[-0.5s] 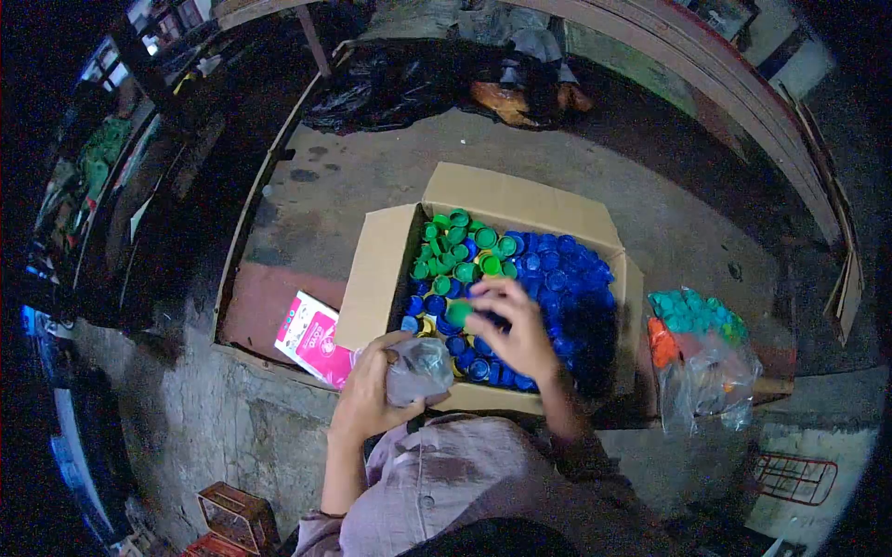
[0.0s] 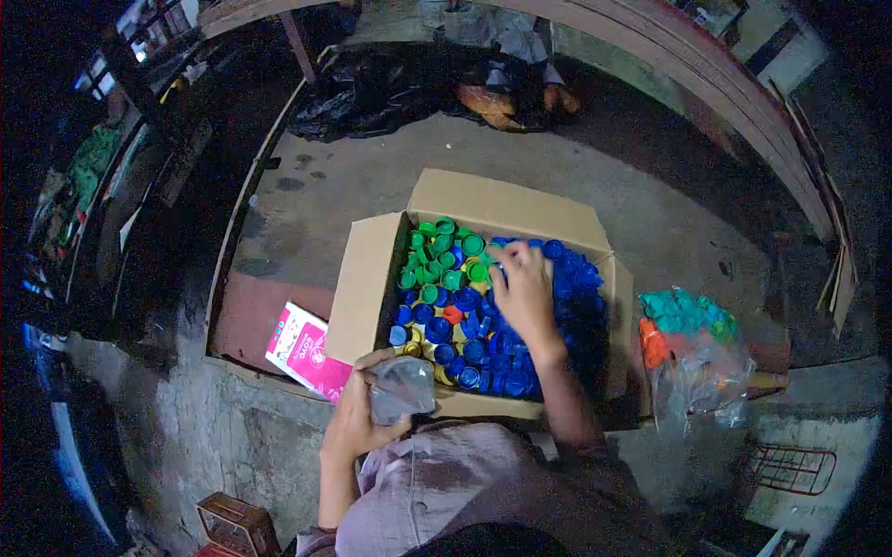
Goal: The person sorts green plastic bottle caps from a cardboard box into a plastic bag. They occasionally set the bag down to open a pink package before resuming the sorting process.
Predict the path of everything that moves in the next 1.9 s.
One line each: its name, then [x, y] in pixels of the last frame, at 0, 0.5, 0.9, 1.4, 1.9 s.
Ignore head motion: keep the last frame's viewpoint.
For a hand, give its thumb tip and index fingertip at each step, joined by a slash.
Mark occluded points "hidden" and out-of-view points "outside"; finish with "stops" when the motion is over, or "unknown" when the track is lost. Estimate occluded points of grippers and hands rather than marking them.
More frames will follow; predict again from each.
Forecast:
clear plastic bag: [401, 389] [405, 384] [415, 378] [408, 378] [392, 368]
green bottle cap: [492, 253] [415, 372] hidden hidden hidden
left hand: [409, 415]/[384, 372] [422, 406]/[394, 369] [434, 409]/[392, 369] [433, 404]/[395, 371] [411, 397]/[348, 347]
right hand: [486, 276]/[488, 263] [423, 362]/[425, 354] [488, 287]/[495, 280] [422, 385]/[426, 377] [471, 286]/[470, 257]

